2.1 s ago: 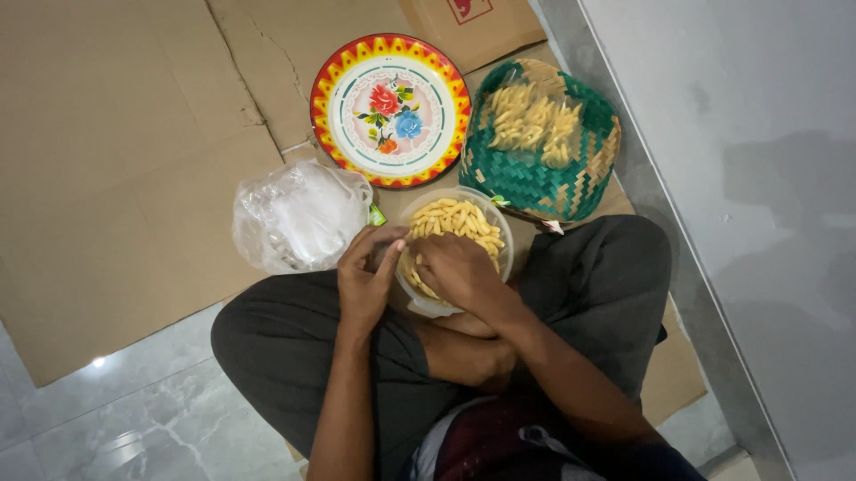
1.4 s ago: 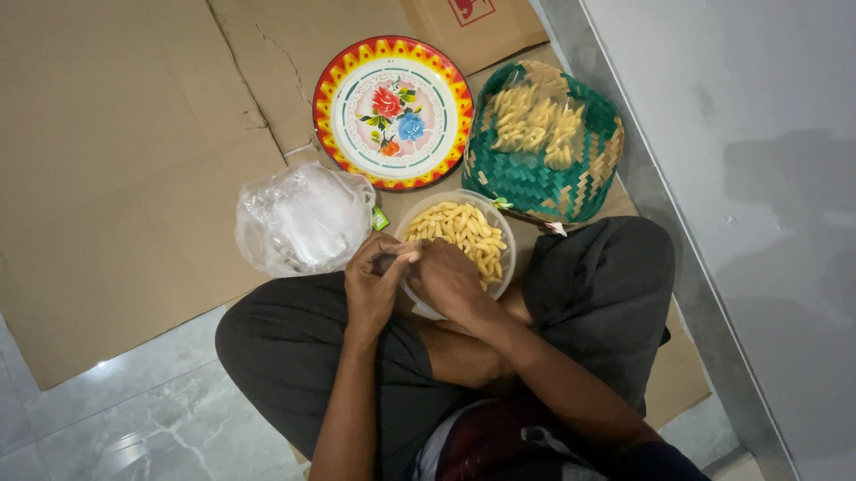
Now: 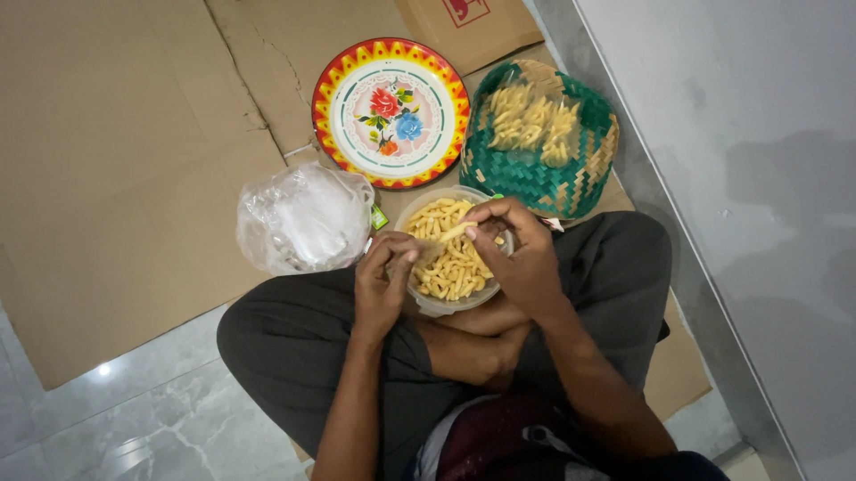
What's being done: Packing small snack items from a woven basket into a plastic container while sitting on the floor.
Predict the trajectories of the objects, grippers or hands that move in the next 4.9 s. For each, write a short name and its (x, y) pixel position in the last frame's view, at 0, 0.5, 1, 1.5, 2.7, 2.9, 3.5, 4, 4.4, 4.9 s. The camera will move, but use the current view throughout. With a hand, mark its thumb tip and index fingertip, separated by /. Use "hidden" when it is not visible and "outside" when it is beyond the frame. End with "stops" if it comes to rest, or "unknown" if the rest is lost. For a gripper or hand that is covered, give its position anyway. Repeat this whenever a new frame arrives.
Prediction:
small clear plastic bag: (423, 251) (426, 252) (437, 255) (447, 251) (444, 246) (444, 248) (395, 228) (380, 226) (386, 230) (394, 233)
yellow snack stick: (457, 231) (463, 239) (451, 251) (448, 264) (438, 257) (434, 260) (381, 231) (377, 232) (382, 234) (389, 234)
left hand: (418, 250)/(420, 251) (432, 258)/(421, 257) (438, 258)/(429, 253) (442, 260)/(433, 232) (425, 254)/(411, 215) (426, 254)/(412, 217) (363, 232)/(350, 211) (360, 231)/(352, 215) (364, 232)/(356, 216) (374, 234)/(356, 214)
right hand: (468, 231)/(472, 222) (471, 243)/(476, 230) (464, 248)/(459, 242) (467, 264)/(461, 256) (458, 267)/(448, 260) (456, 268)/(449, 263) (478, 230)/(462, 216) (414, 271)/(410, 250) (410, 270)/(415, 250) (411, 272)/(413, 259)

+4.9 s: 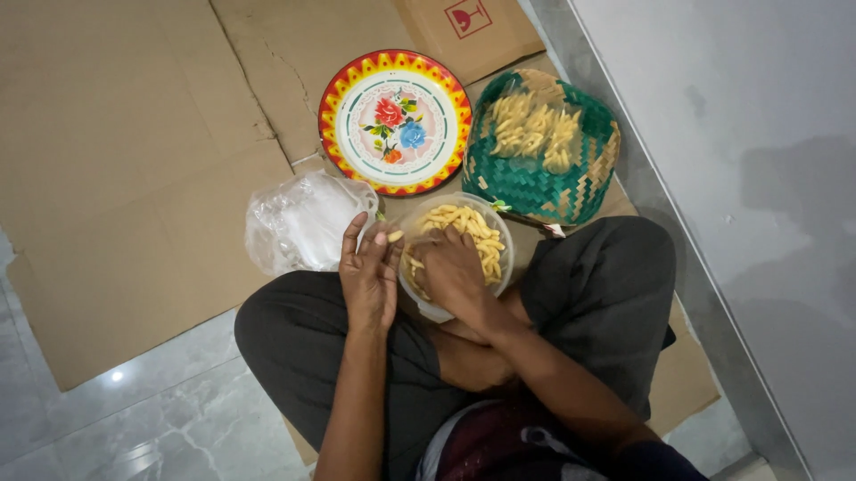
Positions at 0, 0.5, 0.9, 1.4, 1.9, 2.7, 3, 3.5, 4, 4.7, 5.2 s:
small clear plastic bag: (400, 235) (407, 240) (413, 239) (415, 236) (410, 238) (415, 241) (414, 239) (417, 244) (422, 247) (390, 237) (401, 239)
yellow snack stick: hidden (465, 230) (431, 235) (419, 234) (409, 233) (415, 237) (413, 235) (415, 240) hidden hidden hidden
left hand: (380, 236)/(363, 216) (384, 238)/(368, 214) (388, 238)/(374, 215) (397, 243)/(378, 215) (385, 238)/(367, 215) (397, 239)/(374, 214) (395, 242)/(369, 217) (409, 246)/(384, 221) (413, 249)/(388, 217) (373, 236)/(354, 218) (383, 239)/(366, 219)
right hand: (416, 274)/(419, 261) (482, 232)/(471, 217) (449, 237)/(446, 231) (434, 236)/(438, 232) (446, 251)/(432, 232) (441, 246)/(437, 236) (443, 246)/(444, 239) (442, 249)/(443, 243) (433, 258)/(416, 241) (466, 246)/(448, 238) (494, 242)/(487, 233)

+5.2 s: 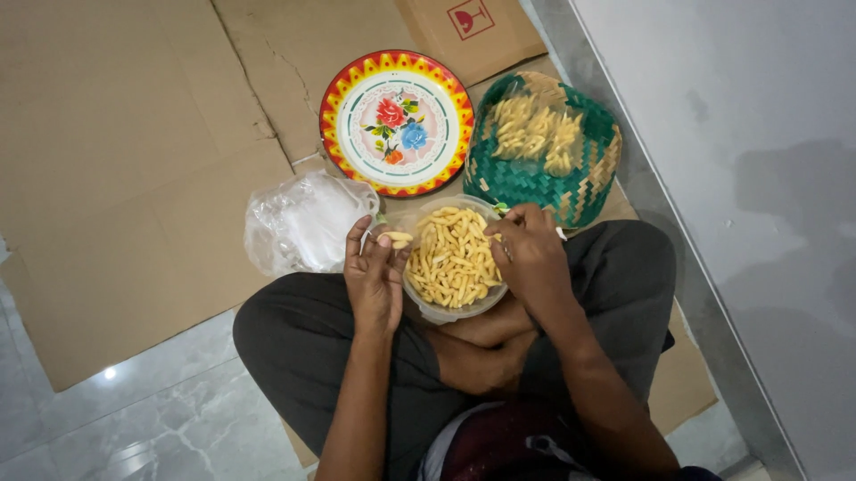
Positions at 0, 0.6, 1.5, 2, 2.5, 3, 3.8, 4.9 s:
small clear plastic bag: (401, 239) (403, 241) (405, 240) (407, 240) (413, 238) (412, 235) (410, 241) (384, 233)
yellow snack stick: hidden hidden hidden (450, 237) (419, 230) (415, 229) hidden hidden
left hand: (384, 239)/(366, 219) (386, 240)/(369, 220) (388, 240)/(371, 220) (390, 241)/(373, 220) (399, 242)/(380, 219) (395, 243)/(376, 221) (405, 244)/(387, 221) (371, 238)/(367, 219)
right hand: (494, 242)/(488, 233) (486, 245)/(482, 230) (469, 252)/(469, 246) (468, 238)/(467, 236) (433, 227)/(441, 229) (444, 247)/(432, 233) (428, 252)/(408, 231) (441, 241)/(433, 240)

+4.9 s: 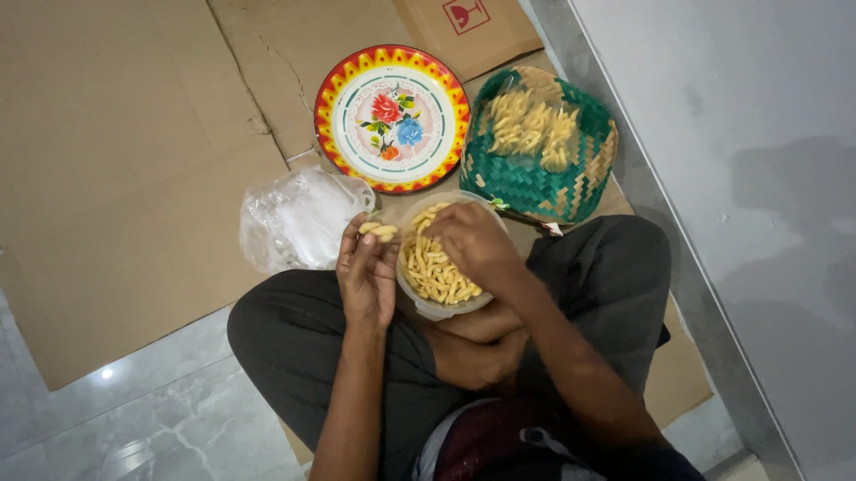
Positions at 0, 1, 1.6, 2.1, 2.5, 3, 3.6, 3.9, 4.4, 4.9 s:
small clear plastic bag: (383, 231) (396, 233) (404, 234) (409, 234) (415, 235) (416, 237) (413, 241) (407, 239) (404, 241) (384, 235)
yellow snack stick: hidden (447, 228) (422, 223) (422, 225) (421, 229) hidden hidden hidden hidden hidden
left hand: (369, 236)/(365, 217) (378, 239)/(373, 218) (391, 241)/(387, 221) (391, 241)/(392, 224) (393, 240)/(394, 229) (396, 240)/(397, 229) (390, 238)/(398, 224) (382, 237)/(390, 221) (382, 238)/(389, 219) (359, 234)/(364, 215)
right hand: (440, 238)/(431, 238) (462, 238)/(450, 219) (434, 233)/(430, 220) (447, 227)/(449, 223) (442, 230)/(449, 229) (437, 233)/(442, 232) (428, 240)/(428, 239) (438, 251)/(422, 233) (423, 259)/(417, 239) (473, 225)/(457, 205)

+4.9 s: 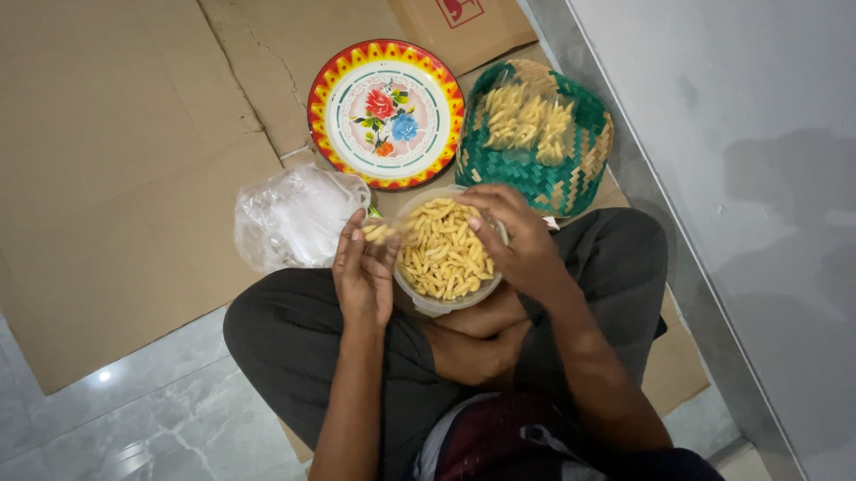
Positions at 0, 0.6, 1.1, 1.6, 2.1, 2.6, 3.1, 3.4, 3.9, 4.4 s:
yellow snack stick: hidden hidden hidden hidden hidden hidden hidden (449, 214) (400, 224) (387, 227)
left hand: (355, 232)/(360, 212) (354, 233)/(359, 211) (360, 236)/(364, 213) (365, 236)/(368, 215) (366, 236)/(369, 214) (365, 237)/(368, 215) (366, 238)/(369, 216) (367, 237)/(368, 216) (376, 237)/(378, 219) (386, 238)/(384, 220)
right hand: (471, 221)/(454, 202) (452, 238)/(443, 224) (454, 246)/(448, 232) (414, 227)/(419, 220) (433, 212)/(447, 212) (425, 235)/(425, 231) (433, 227)/(433, 218) (471, 217)/(473, 211) (416, 224)/(414, 222) (415, 231)/(407, 230)

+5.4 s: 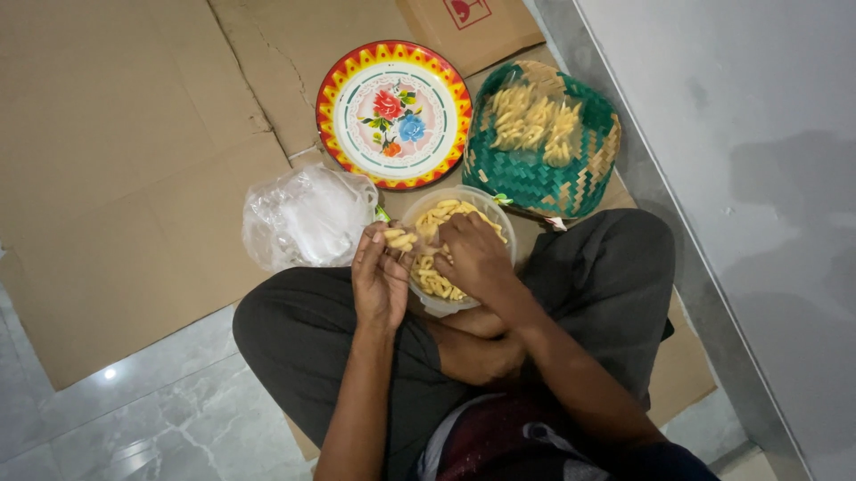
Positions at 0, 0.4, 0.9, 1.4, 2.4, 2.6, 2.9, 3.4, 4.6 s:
yellow snack stick: hidden (439, 258) (443, 215) (404, 226) hidden hidden hidden hidden hidden
left hand: (374, 235)/(381, 227) (366, 232)/(377, 222) (370, 233)/(375, 217) (377, 233)/(382, 220) (390, 232)/(392, 220) (396, 234)/(392, 221) (386, 231)/(386, 220) stops
right hand: (436, 260)/(443, 246) (445, 262)/(445, 252) (458, 229)/(459, 215) (425, 231)/(419, 228) (423, 237)/(426, 232) (426, 233)/(422, 225) (427, 235)/(414, 221) (422, 242)/(408, 222) (423, 246)/(415, 221)

